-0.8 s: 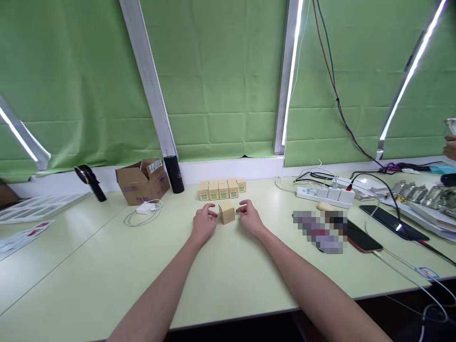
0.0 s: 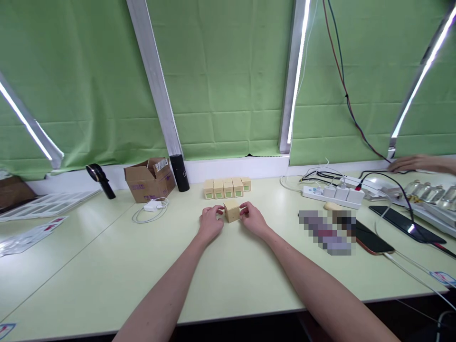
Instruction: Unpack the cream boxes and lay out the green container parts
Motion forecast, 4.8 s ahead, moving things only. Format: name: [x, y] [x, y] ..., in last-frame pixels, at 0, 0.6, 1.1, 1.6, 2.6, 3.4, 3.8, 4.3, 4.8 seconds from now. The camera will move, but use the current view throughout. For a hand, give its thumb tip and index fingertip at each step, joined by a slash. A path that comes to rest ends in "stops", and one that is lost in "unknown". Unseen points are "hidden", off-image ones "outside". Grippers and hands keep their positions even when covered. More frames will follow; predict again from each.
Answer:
left hand: [218, 222]/[224, 210] [217, 222]/[223, 212] [218, 223]/[221, 211] [235, 220]/[224, 210] [226, 212]/[224, 201] [229, 214]/[230, 207] [230, 216]/[232, 206] [234, 218]/[236, 205] [235, 217]/[236, 205]
right hand: [243, 218]/[240, 209] [241, 215]/[240, 212] [246, 214]/[243, 208] [245, 218]/[240, 205] [234, 211]/[234, 193] [239, 218]/[239, 198] [240, 217]/[241, 198] [243, 216]/[243, 198] [245, 215]/[244, 198]

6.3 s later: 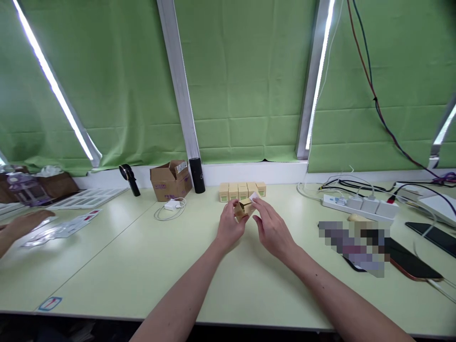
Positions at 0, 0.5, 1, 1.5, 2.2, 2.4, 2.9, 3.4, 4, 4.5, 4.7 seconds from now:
small cream cardboard box: [244, 208] [245, 207] [246, 206] [246, 206] [246, 207] [246, 207] [251, 211] [251, 209] [239, 202] stops
green container with white cap: hidden hidden hidden hidden [247, 207] [246, 207] [254, 210] [255, 208] [269, 204] [267, 217] [267, 217]
clear plastic packaging with yellow spot: hidden hidden hidden hidden hidden hidden hidden hidden [269, 208] [266, 221] [265, 221]
left hand: [246, 216]/[240, 203] [247, 215]/[238, 201] [246, 215]/[243, 201] [248, 215]/[241, 195] [247, 216]/[242, 197] [245, 216]/[242, 197] [250, 218]/[253, 201] [247, 217]/[252, 200] [238, 211]/[234, 193] [238, 205]/[227, 191] [233, 202]/[227, 193]
right hand: [258, 217]/[250, 204] [265, 209]/[261, 196] [266, 209]/[263, 193] [264, 211]/[254, 199] [266, 211]/[255, 204] [264, 214]/[254, 207] [260, 212]/[257, 213] [262, 207]/[262, 211] [276, 197]/[276, 201] [270, 210]/[271, 213] [270, 210]/[269, 214]

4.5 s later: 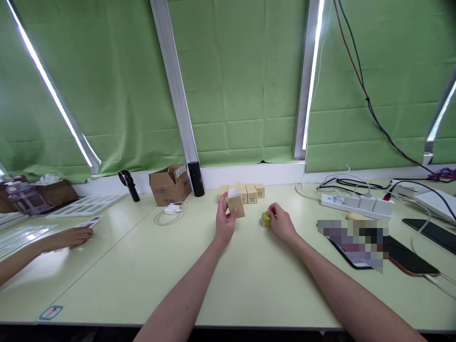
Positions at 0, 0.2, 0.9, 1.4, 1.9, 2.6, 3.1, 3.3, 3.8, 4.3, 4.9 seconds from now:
small cream cardboard box: [236, 204] [234, 205] [245, 207] [251, 205] [249, 207] [248, 210] [251, 207] [251, 208] [254, 208] [253, 209] [255, 211]
left hand: [237, 208]/[226, 194] [232, 205]/[226, 196] [236, 205]/[244, 203] [247, 217]/[244, 199] [248, 219]/[243, 202] [250, 225]/[243, 203] [251, 231]/[245, 204] [255, 227]/[246, 204] [247, 217]/[245, 205] [253, 220]/[244, 204] [250, 216]/[247, 214]
right hand: [269, 211]/[270, 214] [269, 211]/[268, 215] [251, 209]/[248, 208] [257, 204]/[254, 206] [255, 207]/[253, 208] [253, 210]/[252, 207] [258, 206]/[253, 209] [258, 206]/[252, 209] [258, 205]/[252, 208] [256, 207]/[250, 208] [255, 210]/[253, 213]

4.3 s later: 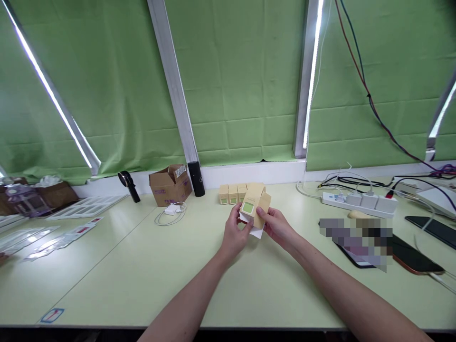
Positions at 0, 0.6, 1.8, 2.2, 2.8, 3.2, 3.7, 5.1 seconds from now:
small cream cardboard box: [254, 209] [256, 211] [220, 205] [215, 215] [216, 217] [217, 217] [221, 210] [216, 215]
green container with white cap: hidden hidden hidden [265, 217] [267, 218] [267, 217] [268, 217] [253, 209]
clear plastic packaging with yellow spot: hidden hidden hidden hidden [266, 222] [266, 221] [267, 221] [253, 213]
left hand: [254, 220]/[245, 203] [251, 216]/[248, 213] [214, 207]/[209, 205] [210, 215]/[205, 216] [211, 215]/[208, 216] [210, 211]/[207, 215] [223, 208]/[223, 204] [255, 212]/[251, 204]
right hand: [257, 207]/[251, 208] [256, 210]/[254, 212] [260, 209]/[265, 204] [262, 208]/[267, 203] [265, 205]/[269, 202] [269, 202]/[272, 200] [271, 224]/[271, 210] [257, 213]/[260, 204]

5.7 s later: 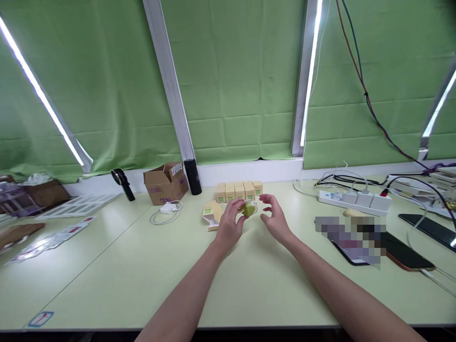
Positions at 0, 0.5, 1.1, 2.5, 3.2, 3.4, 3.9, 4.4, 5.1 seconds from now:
green container with white cap: [248, 209] [248, 208] [247, 210] [233, 206] [238, 207] [242, 210] [242, 215] [254, 206] [251, 210]
clear plastic packaging with yellow spot: [252, 208] [250, 206] [251, 210] [281, 209] stops
left hand: [244, 215]/[247, 204] [248, 216]/[248, 202] [240, 208]/[242, 209] [231, 210]/[228, 207] [236, 212]/[235, 209] [239, 215]/[239, 212] [239, 215]/[240, 218] [236, 204]/[239, 217] [245, 207]/[241, 206]
right hand: [262, 215]/[260, 198] [253, 215]/[251, 197] [250, 218]/[250, 198] [286, 213]/[280, 203] [271, 201]/[267, 187] [257, 212]/[249, 199] [252, 220]/[240, 205] [259, 201]/[254, 207] [252, 214]/[252, 205]

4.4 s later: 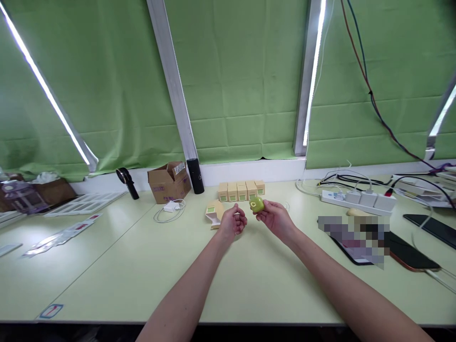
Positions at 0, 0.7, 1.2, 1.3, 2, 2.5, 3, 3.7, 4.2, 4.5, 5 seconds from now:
green container with white cap: [256, 204] [253, 208] [252, 210] [252, 210] [249, 210] [248, 210] [252, 207] [254, 204] [251, 207] stops
left hand: [239, 202]/[241, 215] [248, 205]/[244, 204] [253, 210]/[253, 204] [253, 211]/[252, 204] [249, 209]/[254, 205] [246, 210]/[254, 206] [251, 209]/[247, 204] [250, 212]/[249, 205] stops
right hand: [261, 200]/[257, 205] [254, 212]/[255, 204] [257, 214]/[249, 206] [256, 214]/[249, 206] [256, 214]/[248, 207] [254, 213]/[247, 207] [257, 212]/[253, 202] [253, 209]/[258, 201] [255, 211]/[251, 206] [255, 213]/[249, 206] [256, 212]/[247, 206]

